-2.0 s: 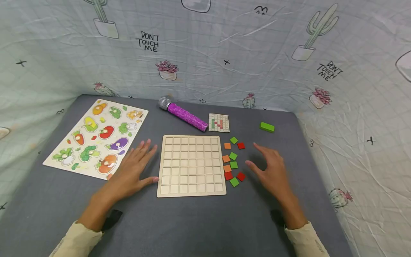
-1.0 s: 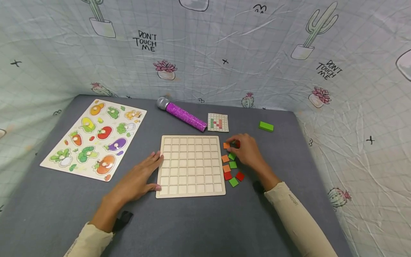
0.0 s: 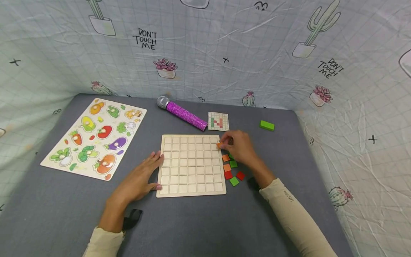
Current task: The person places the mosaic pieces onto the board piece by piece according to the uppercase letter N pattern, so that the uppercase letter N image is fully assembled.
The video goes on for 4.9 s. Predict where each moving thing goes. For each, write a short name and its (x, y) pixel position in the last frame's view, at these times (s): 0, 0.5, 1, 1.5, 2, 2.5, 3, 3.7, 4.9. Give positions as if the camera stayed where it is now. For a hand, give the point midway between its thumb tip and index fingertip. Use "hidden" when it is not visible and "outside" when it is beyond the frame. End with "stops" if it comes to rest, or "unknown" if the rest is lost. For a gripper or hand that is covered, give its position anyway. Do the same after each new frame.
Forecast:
orange square mosaic tile: (219, 146) (204, 153) (200, 154) stops
orange square mosaic tile: (225, 158) (225, 158) (225, 158) (225, 158) (225, 158) (225, 158) (227, 158) (212, 159) (200, 162)
right hand: (218, 145) (204, 152) (200, 153) (200, 153) (212, 152) (223, 157) (223, 158) (212, 159) (200, 161)

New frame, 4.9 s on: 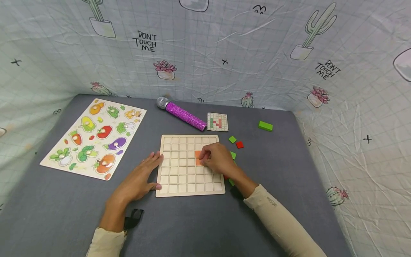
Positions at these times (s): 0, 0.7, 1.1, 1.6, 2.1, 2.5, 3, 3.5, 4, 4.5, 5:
orange square mosaic tile: hidden hidden (226, 168) (226, 166) (216, 165) (205, 168) (199, 170) stops
right hand: (199, 162) (219, 164) (224, 169) (224, 167) (216, 166) (206, 168) (200, 169) (199, 169) (206, 167) (223, 172) (225, 177)

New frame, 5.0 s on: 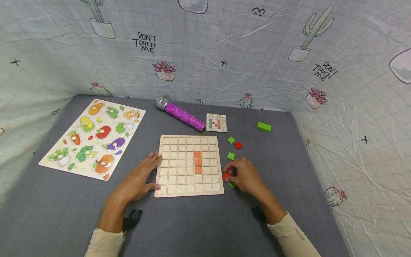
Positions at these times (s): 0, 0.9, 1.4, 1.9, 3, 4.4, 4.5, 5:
red square mosaic tile: (226, 176) (210, 176) (199, 178) stops
red square mosaic tile: (238, 145) (238, 145) (238, 145) (238, 145) (239, 144) (231, 153) (230, 154) (213, 162)
right hand: (224, 178) (210, 175) (200, 177) (200, 178) (233, 147) (231, 153) (229, 154) (212, 163)

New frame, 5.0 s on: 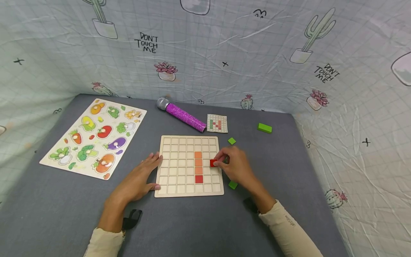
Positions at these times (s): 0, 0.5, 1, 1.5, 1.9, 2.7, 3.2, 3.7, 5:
red square mosaic tile: (213, 163) (198, 170) (191, 171) stops
red square mosaic tile: (239, 177) (239, 177) (239, 177) (239, 177) (239, 177) (239, 177) (238, 177) (238, 176) (202, 166)
right hand: (213, 163) (198, 169) (191, 170) (190, 171) (195, 171) (226, 177) (238, 178) (236, 177) (203, 166)

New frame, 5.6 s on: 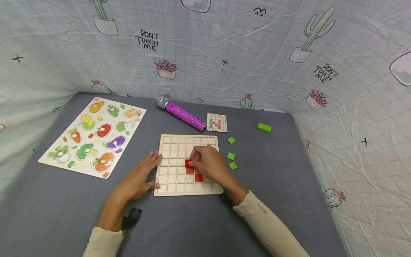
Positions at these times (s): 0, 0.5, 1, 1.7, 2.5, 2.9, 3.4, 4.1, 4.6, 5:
green square mosaic tile: (231, 156) (231, 156) (231, 156) (231, 156) (231, 156) (231, 155) (227, 157) (221, 155) (207, 152) (195, 151)
right hand: (189, 162) (182, 160) (183, 162) (195, 158) (227, 154) (230, 155) (225, 157) (220, 155) (207, 150) (195, 149)

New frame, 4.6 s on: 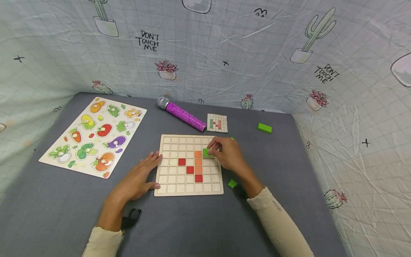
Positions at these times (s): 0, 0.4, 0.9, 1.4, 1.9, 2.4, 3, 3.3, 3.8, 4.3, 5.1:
green square mosaic tile: (207, 153) (195, 152) (184, 153) (176, 154) stops
green square mosaic tile: (232, 138) (232, 138) (232, 138) (232, 138) (232, 138) (232, 138) (232, 138) (232, 139) (231, 141) (231, 140) (220, 147)
right hand: (207, 150) (195, 150) (184, 152) (177, 152) (175, 152) (180, 152) (199, 146) (211, 144) (227, 139) (230, 140) (219, 146)

